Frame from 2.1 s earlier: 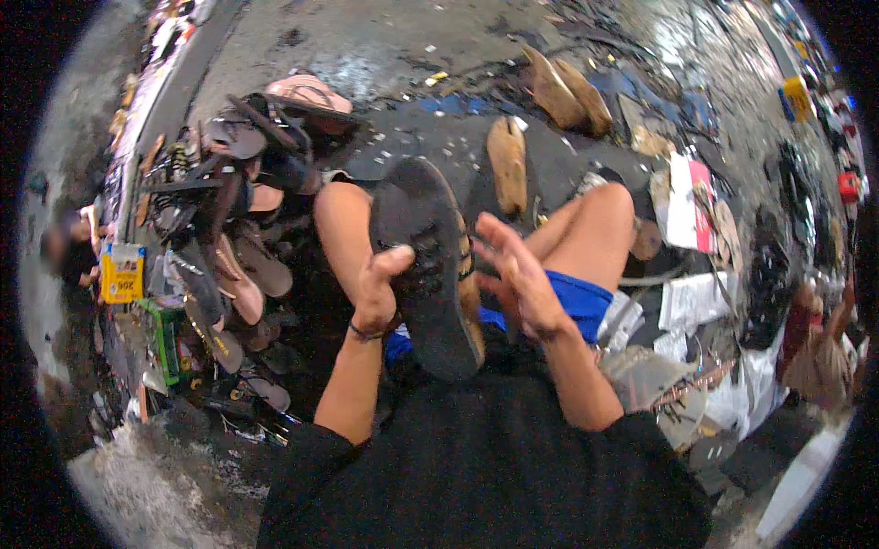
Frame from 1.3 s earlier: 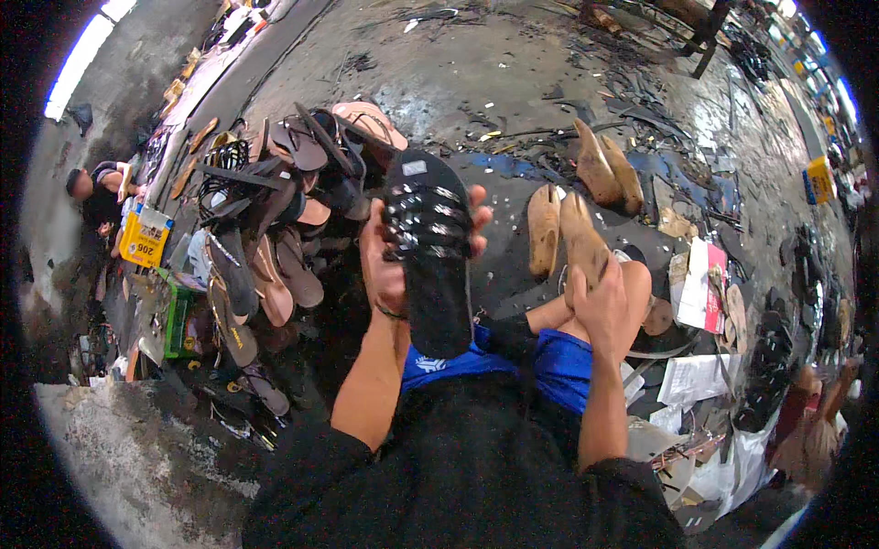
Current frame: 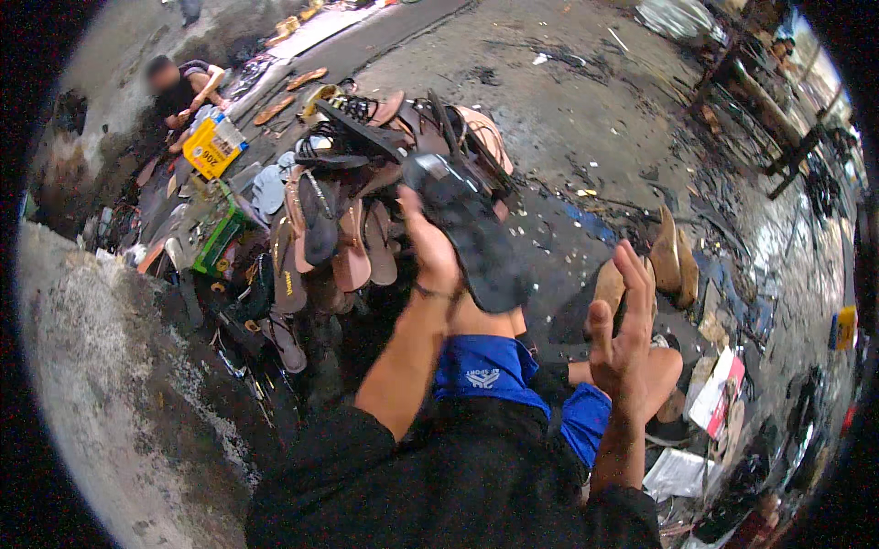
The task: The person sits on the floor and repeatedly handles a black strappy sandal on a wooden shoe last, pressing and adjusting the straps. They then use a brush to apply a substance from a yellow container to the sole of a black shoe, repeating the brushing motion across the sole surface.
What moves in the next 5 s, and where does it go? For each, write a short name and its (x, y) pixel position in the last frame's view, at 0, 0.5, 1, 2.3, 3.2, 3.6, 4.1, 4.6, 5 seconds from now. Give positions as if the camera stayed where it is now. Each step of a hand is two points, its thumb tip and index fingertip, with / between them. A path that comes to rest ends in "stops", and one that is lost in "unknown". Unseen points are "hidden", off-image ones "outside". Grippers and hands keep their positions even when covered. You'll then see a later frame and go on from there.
red and white cardboard piece: (718, 391) (718, 391) (718, 391) (718, 391) (729, 395) (736, 433) (767, 380) (692, 381) (698, 385)
yellow glue container: hidden hidden hidden hidden (707, 378) (696, 401) (684, 281) (643, 291) (643, 291)
wooden-handled glue brush: (732, 403) (732, 403) (732, 403) (732, 403) (732, 403) (732, 403) (732, 403) (732, 403) (741, 427)
left hand: (411, 184)/(462, 167) (282, 233)/(270, 210) (515, 140)/(516, 121) (658, 263)/(635, 249) (690, 348)/(688, 347) (681, 392)/(676, 383) (657, 281)/(658, 278) (654, 298)/(662, 278) (661, 392)/(665, 384)
right hand: (587, 305)/(619, 253) (699, 401)/(716, 397) (704, 334)/(720, 326) (662, 300)/(686, 290) (699, 394)/(711, 397) (724, 443)/(719, 442) (749, 431)/(752, 426) (695, 401)/(687, 408) (733, 414)/(724, 415)

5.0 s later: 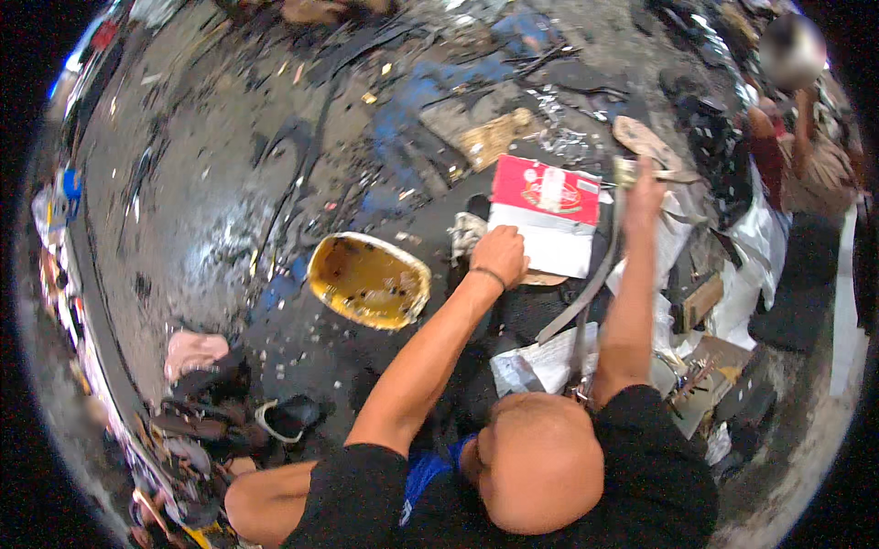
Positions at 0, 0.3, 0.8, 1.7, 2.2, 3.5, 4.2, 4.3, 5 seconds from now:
red and white cardboard piece: (544, 215) (535, 185) stops
yellow glue container: (368, 280) (368, 280) (404, 247) (410, 266) stops
wooden-handled glue brush: (648, 173) (432, 291) (470, 298) (405, 349) hidden (492, 273) (474, 230) (455, 220) (313, 416)
black slide with white strap: (288, 417) (288, 417) (288, 417) (321, 406) (607, 231) (542, 292) stops
black flip-flop: hidden hidden (335, 479) (335, 479) (335, 479) (312, 388) (329, 356) (332, 355) (293, 376)
left hand: (524, 261)/(518, 243) (316, 208)/(288, 188) (426, 273)/(411, 255) (354, 412)/(334, 370) (353, 449)/(327, 440) (330, 376)/(297, 369) (279, 334)/(295, 309) (276, 341)/(290, 316) (249, 368)/(270, 328)
right hand: (619, 159)/(612, 166) (468, 317)/(451, 288) (501, 311)/(483, 293) (411, 377)/(420, 350) (607, 260)/(619, 237) (499, 268)/(509, 249) (466, 225)/(483, 211) (435, 217)/(440, 215) (308, 399)/(295, 390)

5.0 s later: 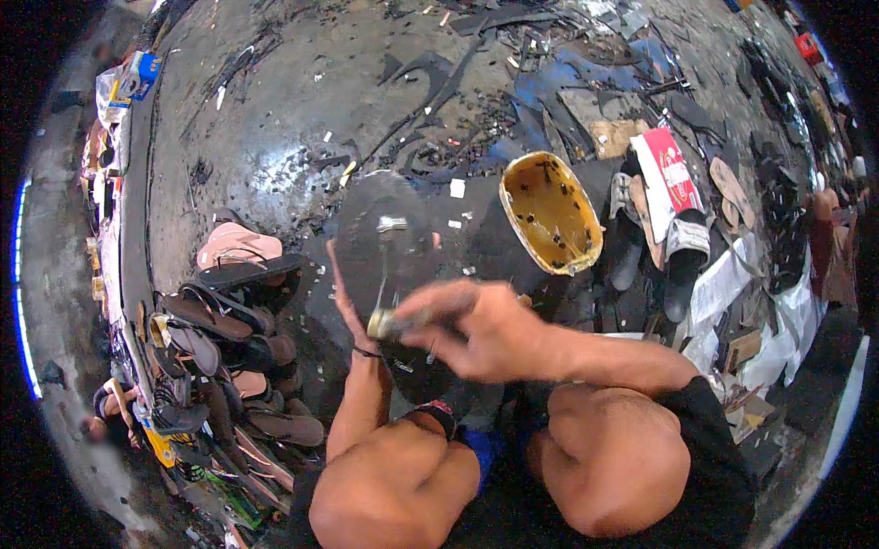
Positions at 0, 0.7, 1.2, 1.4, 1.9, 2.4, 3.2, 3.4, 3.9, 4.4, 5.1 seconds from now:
wooden-handled glue brush: (419, 316) (445, 317) (608, 284) (598, 219) (442, 291) (414, 354) (470, 247) (443, 370) (572, 242) (588, 184) (524, 241)
black flip-flop: (391, 274) (357, 286) (376, 321) (372, 271) (365, 238) (399, 222) (373, 231) (363, 225) (373, 60) stops
black flip-flop: (251, 270) (251, 270) (251, 270) (251, 270) (251, 270) (251, 270) (251, 270) (251, 270) (251, 270) (320, 271) (386, 294)
left hand: (330, 256)/(377, 220) (301, 284)/(320, 259) (342, 333)/(373, 321) (346, 281)/(378, 266) (325, 266)/(360, 245) (354, 239)/(392, 224) (342, 246)/(368, 224) (329, 229)/(362, 207) (345, 112)/(350, 109) (330, 313)/(336, 291) (407, 273)/(380, 250)
right hand: (415, 297)/(406, 281) (445, 315)/(438, 295) (602, 293)/(612, 274) (560, 256)/(554, 231) (428, 295)/(404, 271) (418, 345)/(386, 333) (437, 274)/(427, 251) (445, 355)/(422, 341) (552, 254)/(549, 240) (569, 205)/(583, 199) (504, 260)/(498, 239)

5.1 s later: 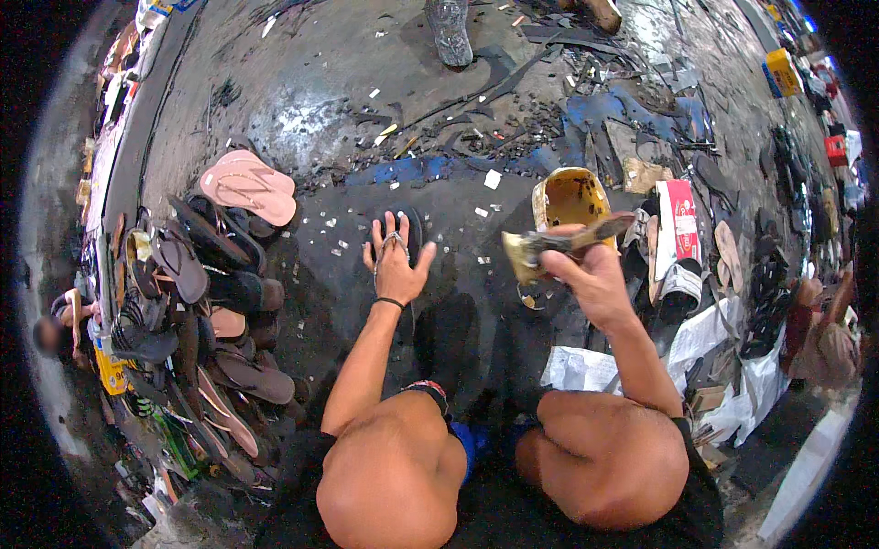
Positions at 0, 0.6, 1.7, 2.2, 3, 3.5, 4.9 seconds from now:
wooden-handled glue brush: (566, 243) (535, 150) (598, 210) (602, 226) (453, 379) (463, 381) (610, 227)
black flip-flop: (398, 261) (410, 260) (383, 295) (417, 212) (417, 183) (419, 185) (404, 43)
left hand: (423, 246)/(401, 216) (367, 231)/(408, 213) (355, 293)/(387, 286) (382, 220)/(427, 215) (396, 198)/(420, 188) (395, 190)/(431, 183) (314, 155)/(270, 149)
right hand: (545, 255)/(540, 235) (499, 175)/(500, 155) (589, 217)/(596, 208) (576, 248)/(572, 222) (457, 346)/(435, 326) (464, 355)/(434, 333) (594, 235)/(598, 229)

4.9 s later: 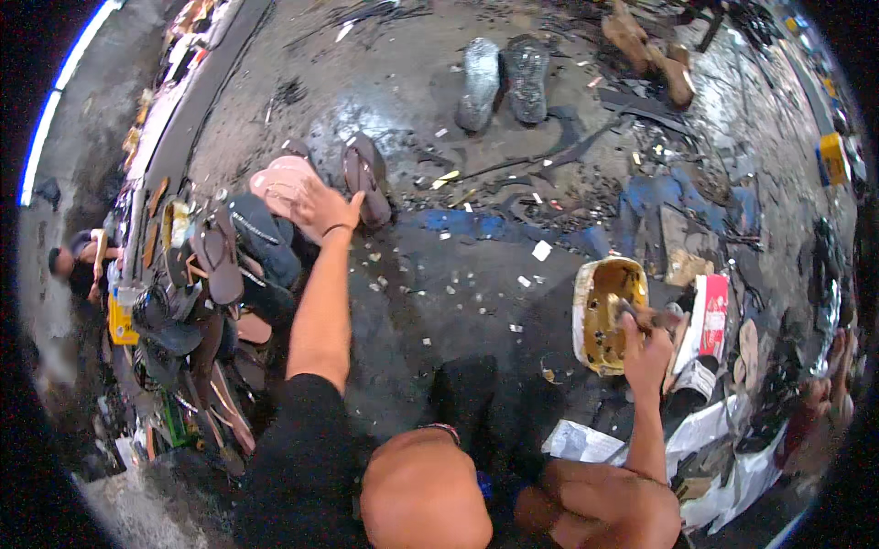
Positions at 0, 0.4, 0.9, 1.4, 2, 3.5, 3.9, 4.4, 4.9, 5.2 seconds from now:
wooden-handled glue brush: (648, 318) (642, 360) (615, 382) (514, 313) (617, 238) (634, 400) (559, 286) (485, 431) (463, 469) (654, 193)
brown flip-flop with black sole: (365, 178) (425, 201) (471, 301) (481, 339) (460, 322) (421, 319) (497, 260) (442, 230) (484, 241) (473, 255)
left hand: (380, 172)/(338, 155) (417, 260)/(392, 228) (492, 332)/(489, 285) (452, 279)/(488, 277) (437, 281)/(477, 271) (394, 313)/(425, 318) (463, 251)/(503, 260) (420, 230)/(448, 234) (453, 236)/(497, 246) (457, 262)/(502, 270)
right hand: (631, 323)/(636, 317) (632, 362)/(647, 368) (606, 389)/(606, 384) (517, 319)/(510, 299) (569, 246)/(575, 229) (624, 400)/(628, 391) (533, 304)/(536, 279) (489, 411)/(478, 394) (477, 422)/(461, 410) (605, 209)/(617, 194)

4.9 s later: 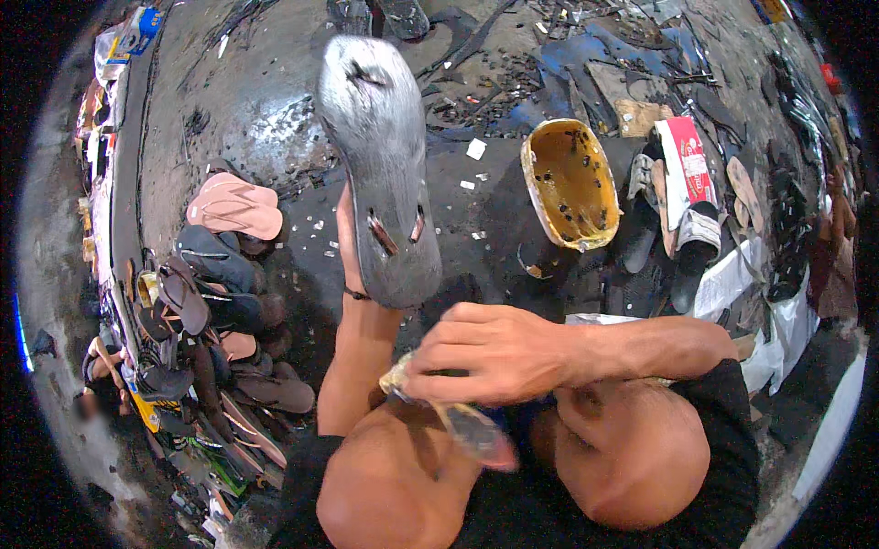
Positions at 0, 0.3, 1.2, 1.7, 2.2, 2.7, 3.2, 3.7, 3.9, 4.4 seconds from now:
wooden-handled glue brush: (448, 414) (516, 32) (612, 197) (625, 213) (604, 231) (457, 123) (503, 98) (454, 298) (574, 159) (611, 216)
brown flip-flop with black sole: (380, 172) (377, 191) outside stops
pink flip-flop with black sole: (235, 214) (235, 214) (235, 214) (222, 222) (394, 257) (427, 250) (399, 251) (366, 243) (386, 294) (397, 235)
left hand: (347, 182)/(391, 169) (364, 205)/(410, 191) (416, 96)/(415, 94) (233, 195)/(216, 208) (441, 245)/(416, 210) (360, 227)/(407, 201) (347, 228)/(395, 195) (309, 225)/(351, 192) (336, 291)/(376, 275) (360, 238)/(396, 232)
right hand: (445, 356)/(413, 351) (469, 74)/(474, 54) (593, 203)/(600, 190) (609, 229)/(622, 227) (589, 240)/(583, 224) (440, 167)/(434, 141) (454, 130)/(463, 112) (454, 301)/(445, 284) (560, 168)/(568, 158) (582, 241)/(571, 225)

